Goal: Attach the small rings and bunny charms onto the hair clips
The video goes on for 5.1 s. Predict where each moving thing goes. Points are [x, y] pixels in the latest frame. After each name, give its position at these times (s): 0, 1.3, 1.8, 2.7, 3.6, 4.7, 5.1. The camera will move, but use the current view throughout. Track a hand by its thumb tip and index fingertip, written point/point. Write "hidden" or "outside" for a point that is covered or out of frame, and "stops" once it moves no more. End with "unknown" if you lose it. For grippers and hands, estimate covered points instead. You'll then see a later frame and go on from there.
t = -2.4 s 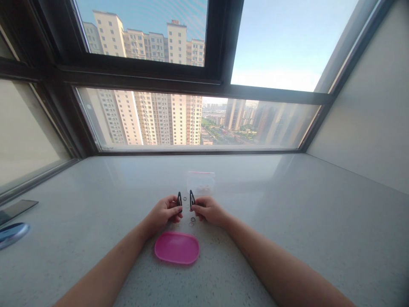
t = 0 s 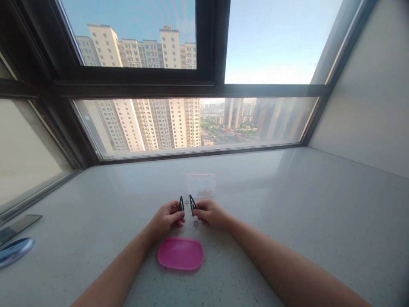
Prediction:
black snap hair clip: [192, 205] [191, 204] [191, 202] [197, 195] [196, 201] stops
right hand: [193, 212]/[194, 216] [195, 206]/[191, 210] [197, 204]/[192, 204] [198, 201]/[199, 200] [197, 204]/[196, 203] stops

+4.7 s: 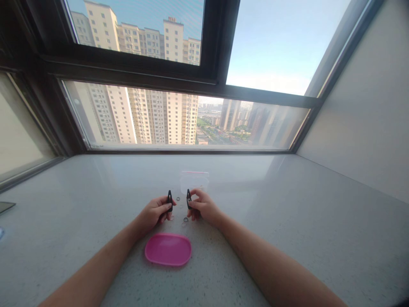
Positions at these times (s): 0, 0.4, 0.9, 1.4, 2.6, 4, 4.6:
right hand: [188, 203]/[189, 199] [188, 202]/[189, 199] [188, 204]/[188, 199] [188, 204]/[188, 199] [187, 204]/[188, 200] [187, 204]/[186, 200] [185, 206]/[184, 206]

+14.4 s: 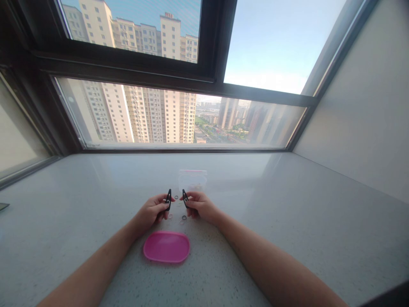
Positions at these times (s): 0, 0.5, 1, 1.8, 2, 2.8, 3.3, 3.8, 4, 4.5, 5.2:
black snap hair clip: [169, 199] [168, 198] [168, 198] [169, 198] [168, 198] [169, 197] [168, 198] [167, 196] [167, 197] [165, 196] [162, 193]
black snap hair clip: [185, 198] [185, 197] [185, 197] [185, 198] [185, 197] [185, 197] [186, 198] [186, 198] [184, 197] [190, 196] [192, 192]
left hand: [170, 204]/[176, 199] [170, 204]/[175, 199] [171, 202]/[175, 199] [171, 202]/[176, 199] [171, 202]/[176, 199] [172, 204]/[176, 199] [174, 204]/[174, 202] [172, 200]/[172, 206] [172, 200]/[174, 206] [170, 203]/[166, 209] [168, 195]/[175, 200]
right hand: [185, 203]/[179, 199] [185, 201]/[180, 196] [185, 201]/[180, 197] [185, 202]/[180, 201] [184, 202]/[181, 200] [183, 206]/[181, 201] [183, 207]/[182, 202] [183, 205]/[184, 205] [184, 203]/[181, 205] [185, 202]/[191, 206] [188, 196]/[179, 198]

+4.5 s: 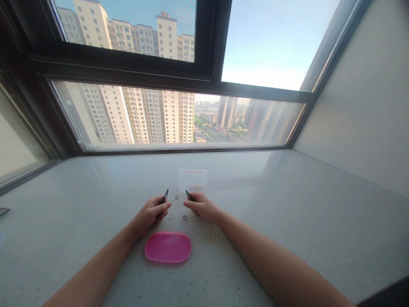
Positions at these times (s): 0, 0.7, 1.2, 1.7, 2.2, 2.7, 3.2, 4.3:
black snap hair clip: [165, 197] [161, 194] [160, 195] [165, 195] [174, 203] [172, 202] [179, 196] [188, 188]
black snap hair clip: [190, 196] [191, 192] [186, 195] [182, 197] [176, 200] [174, 203] [180, 196] [189, 188]
left hand: [170, 203]/[166, 209] [168, 196]/[176, 200] [164, 198]/[169, 207] [169, 199]/[174, 197] [179, 208]/[182, 205] [171, 198]/[169, 199] [169, 197]/[172, 199] [168, 200]/[170, 205]
right hand: [186, 202]/[191, 206] [188, 197]/[179, 199] [183, 202]/[180, 200] [184, 201]/[182, 196] [180, 205]/[185, 208] [178, 207]/[180, 208] [188, 197]/[189, 200] [193, 189]/[194, 184]

